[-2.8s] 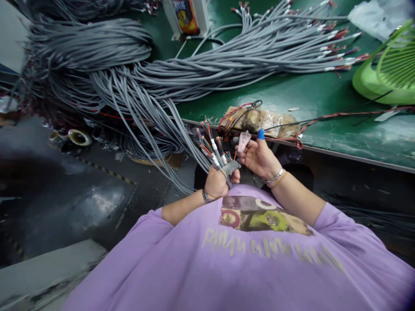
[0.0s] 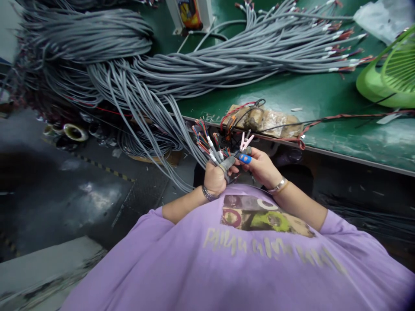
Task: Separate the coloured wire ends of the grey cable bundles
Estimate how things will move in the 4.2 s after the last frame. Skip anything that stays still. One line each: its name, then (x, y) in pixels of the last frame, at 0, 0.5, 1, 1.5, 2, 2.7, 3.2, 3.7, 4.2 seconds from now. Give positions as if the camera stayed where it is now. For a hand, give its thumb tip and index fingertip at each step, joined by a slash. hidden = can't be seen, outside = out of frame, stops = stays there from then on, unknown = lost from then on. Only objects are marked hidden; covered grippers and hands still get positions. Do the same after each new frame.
bunch of grey cables with coloured wire ends: (217, 157) (222, 158) (218, 159) (219, 157) (218, 159) (218, 156) (224, 162) (227, 162) (222, 160)
left hand: (236, 156)/(234, 161) (243, 161)/(236, 164) (238, 162)/(237, 162) (240, 158)/(238, 159) (240, 162)/(238, 162) (234, 157)/(240, 156) (244, 169)/(244, 174) (251, 172)/(243, 172) (242, 162)/(237, 167)
right hand: (240, 157)/(242, 158) (239, 157)/(242, 157) (239, 156)/(244, 159) (256, 127)/(241, 142) (264, 128)/(246, 143) (269, 151)/(265, 148) (243, 160)/(245, 160) (244, 164)/(250, 161) (239, 162)/(246, 162)

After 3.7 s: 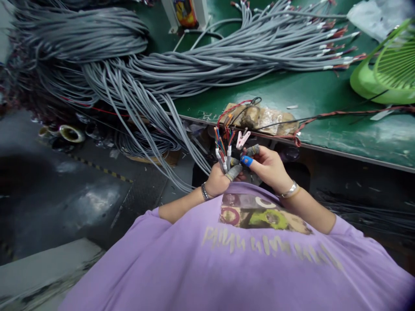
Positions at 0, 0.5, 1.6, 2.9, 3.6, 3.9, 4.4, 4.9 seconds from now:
bunch of grey cables with coloured wire ends: (224, 161) (219, 158) (218, 157) (216, 158) (216, 157) (224, 153) stops
left hand: (248, 169)/(240, 170) (239, 160)/(234, 165) (237, 158)/(232, 166) (236, 160)/(231, 169) (234, 161)/(227, 165) (239, 162)/(232, 163) (241, 160)/(232, 160) (240, 163)/(234, 163)
right hand: (241, 161)/(246, 159) (236, 160)/(242, 160) (235, 156)/(240, 158) (233, 157)/(238, 159) (252, 144)/(254, 153) (253, 125)/(239, 143) (253, 123)/(236, 138) (256, 123)/(237, 142)

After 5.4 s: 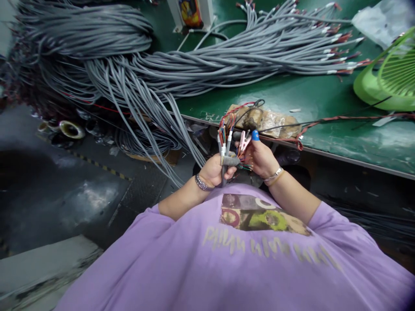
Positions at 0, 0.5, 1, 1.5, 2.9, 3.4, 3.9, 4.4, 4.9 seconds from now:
bunch of grey cables with coloured wire ends: (225, 151) (227, 151) (225, 152) (221, 155) stops

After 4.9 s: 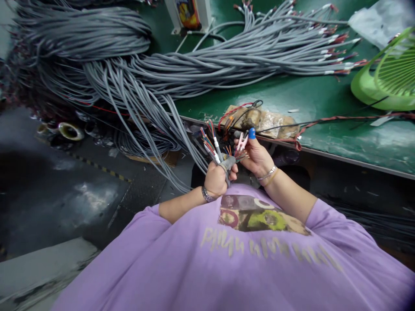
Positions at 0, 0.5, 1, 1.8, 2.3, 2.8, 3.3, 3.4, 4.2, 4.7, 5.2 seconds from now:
bunch of grey cables with coloured wire ends: (218, 155) (218, 157) (219, 157) (228, 163) (220, 158) (218, 161) (216, 160) (216, 160) (213, 159) (221, 157) (222, 156)
left hand: (237, 157)/(230, 164) (237, 157)/(231, 164) (238, 157)/(231, 165) (246, 172)/(238, 180) (238, 158)/(235, 167) (238, 162)/(233, 169) (236, 161)/(232, 169) (236, 161)/(232, 169) (231, 158)/(227, 164) (243, 159)/(235, 163) (242, 158)/(235, 163)
right hand: (248, 124)/(241, 137) (249, 125)/(241, 137) (252, 125)/(241, 139) (238, 168)/(240, 169) (240, 161)/(244, 160) (235, 159)/(240, 161) (233, 159)/(238, 161) (232, 157)/(239, 161) (237, 157)/(239, 159) (251, 126)/(238, 143) (252, 126)/(239, 140)

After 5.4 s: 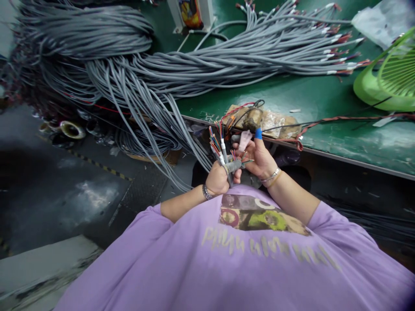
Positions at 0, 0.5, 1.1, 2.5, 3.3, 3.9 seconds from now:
right hand: (258, 124)/(240, 142) (254, 127)/(241, 140) (251, 124)/(241, 139) (257, 125)/(241, 140) (250, 128)/(241, 138) (255, 127)/(242, 140)

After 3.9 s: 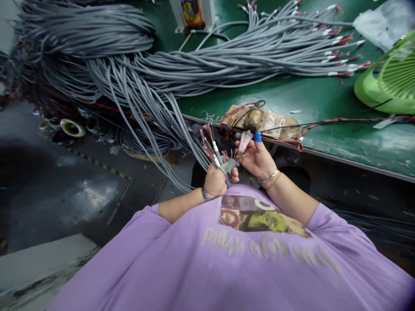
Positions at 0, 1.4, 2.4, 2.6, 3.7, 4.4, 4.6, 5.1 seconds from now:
right hand: (255, 127)/(243, 140) (234, 158)/(240, 160) (238, 159)/(239, 158) (234, 159)/(240, 161) (254, 124)/(242, 138) (250, 129)/(240, 137) (256, 126)/(240, 139) (254, 124)/(241, 137)

